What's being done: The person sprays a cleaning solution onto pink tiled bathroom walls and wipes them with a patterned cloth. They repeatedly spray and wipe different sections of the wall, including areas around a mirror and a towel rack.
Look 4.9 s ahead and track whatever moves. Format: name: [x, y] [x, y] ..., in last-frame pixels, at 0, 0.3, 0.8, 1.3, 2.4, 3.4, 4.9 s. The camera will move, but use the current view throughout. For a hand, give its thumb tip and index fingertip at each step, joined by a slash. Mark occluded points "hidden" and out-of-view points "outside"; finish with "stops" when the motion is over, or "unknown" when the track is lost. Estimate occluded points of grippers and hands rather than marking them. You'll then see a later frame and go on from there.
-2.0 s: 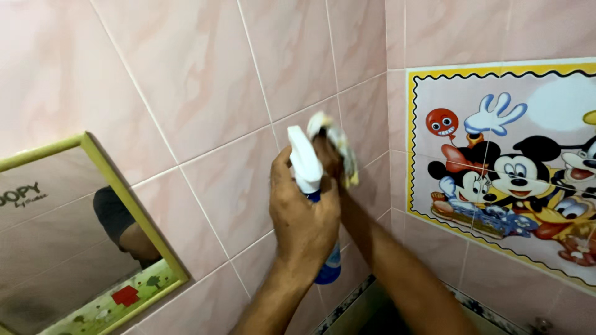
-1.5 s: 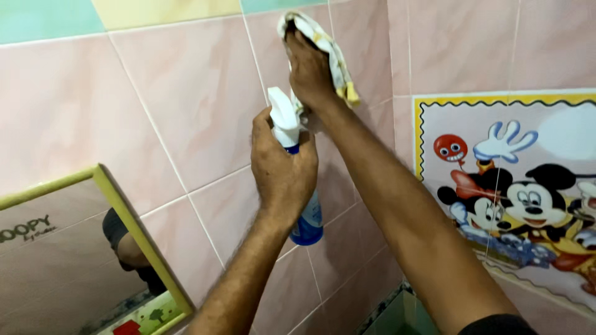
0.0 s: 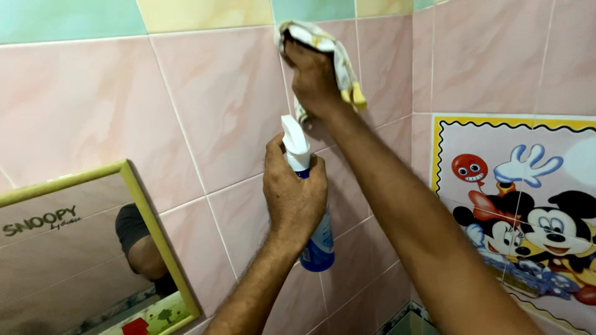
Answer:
blue spray bottle with white trigger head: [306, 191] [304, 203] [310, 202] [310, 198] [318, 171] [330, 176] [327, 197]
white and yellow patterned cloth: [331, 58] [327, 108] [333, 106] [362, 60] [372, 65] [375, 70] [365, 143]
left hand: [315, 161]/[292, 137] [312, 172]/[290, 148] [319, 172]/[298, 150] [320, 170]/[298, 148] [326, 142]/[303, 122] [341, 154]/[318, 132] [338, 175]/[316, 155]
right hand: [300, 65]/[284, 52] [294, 117]/[290, 103] [307, 146]/[300, 132] [336, 62]/[324, 50] [344, 58]/[337, 53] [346, 62]/[341, 55] [347, 146]/[338, 143]

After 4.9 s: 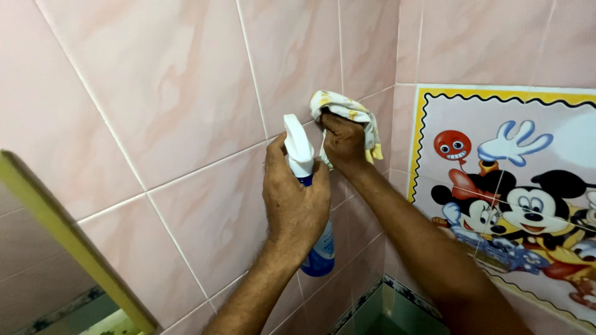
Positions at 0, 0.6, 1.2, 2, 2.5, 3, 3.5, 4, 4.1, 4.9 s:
blue spray bottle with white trigger head: [307, 194] [309, 199] [298, 209] [295, 213] [291, 227] [291, 261] [294, 265] [294, 246] [293, 245] [294, 269]
white and yellow patterned cloth: [352, 116] [343, 40] [336, 36] [315, 98] [308, 70] [357, 131] [335, 141] [334, 44] [330, 46] [371, 107]
left hand: [321, 163]/[292, 134] [321, 172]/[292, 140] [311, 183]/[281, 151] [307, 182]/[276, 152] [302, 197]/[273, 164] [300, 228]/[276, 198] [301, 234]/[276, 203] [303, 217]/[277, 187] [302, 216]/[277, 187] [302, 238]/[278, 210]
right hand: [330, 120]/[318, 116] [316, 46]/[301, 35] [305, 48]/[294, 45] [289, 106]/[278, 98] [281, 78]/[265, 60] [335, 132]/[326, 121] [310, 136]/[301, 130] [280, 28]/[272, 26] [275, 24]/[267, 22] [346, 102]/[338, 90]

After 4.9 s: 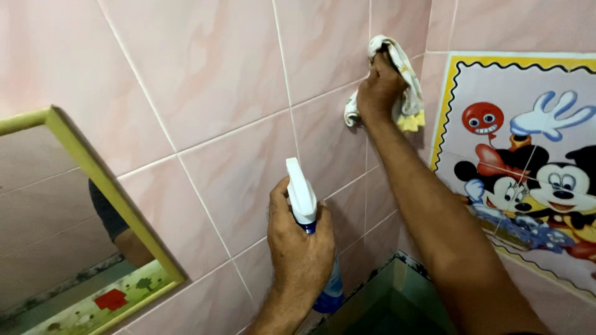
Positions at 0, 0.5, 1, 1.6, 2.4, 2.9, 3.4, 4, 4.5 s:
blue spray bottle with white trigger head: [313, 234] [317, 251] [342, 261] [340, 256] [360, 275] [361, 261] [337, 291] [338, 284] [336, 290]
white and yellow patterned cloth: [396, 79] [364, 112] [443, 272] [366, 247] [379, 267] [386, 265] [351, 206] [343, 171] [340, 139]
left hand: [322, 206]/[299, 178] [325, 224]/[299, 195] [348, 243]/[323, 213] [350, 238]/[329, 213] [374, 258]/[349, 233] [376, 248]/[349, 220] [349, 278]/[321, 250] [350, 272]/[322, 243] [347, 277]/[318, 247]
right hand: [369, 73]/[362, 60] [334, 114]/[327, 103] [423, 265]/[425, 248] [362, 225]/[357, 211] [375, 254]/[370, 243] [383, 252]/[381, 237] [331, 209]/[332, 202] [320, 174]/[314, 166] [321, 150]/[309, 142]

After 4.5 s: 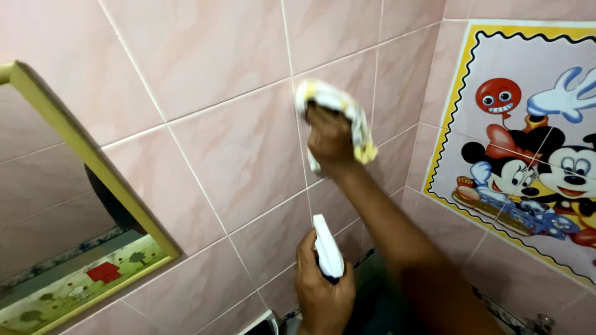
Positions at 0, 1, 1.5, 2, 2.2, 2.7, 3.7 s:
blue spray bottle with white trigger head: [331, 270] [317, 244] [325, 249] [328, 264] [331, 260] [335, 255] [337, 254]
white and yellow patterned cloth: [340, 114] [339, 114] [357, 98] [397, 82] [398, 82] [393, 90] [393, 100]
left hand: [342, 257]/[313, 226] [329, 227]/[301, 196] [336, 234]/[308, 201] [339, 251]/[310, 218] [344, 249]/[314, 216] [348, 243]/[320, 212] [350, 242]/[322, 213]
right hand: [320, 126]/[307, 116] [319, 118]/[308, 107] [341, 105]/[338, 85] [357, 76]/[352, 60] [327, 102]/[319, 87] [358, 88]/[353, 73] [371, 93]/[369, 87]

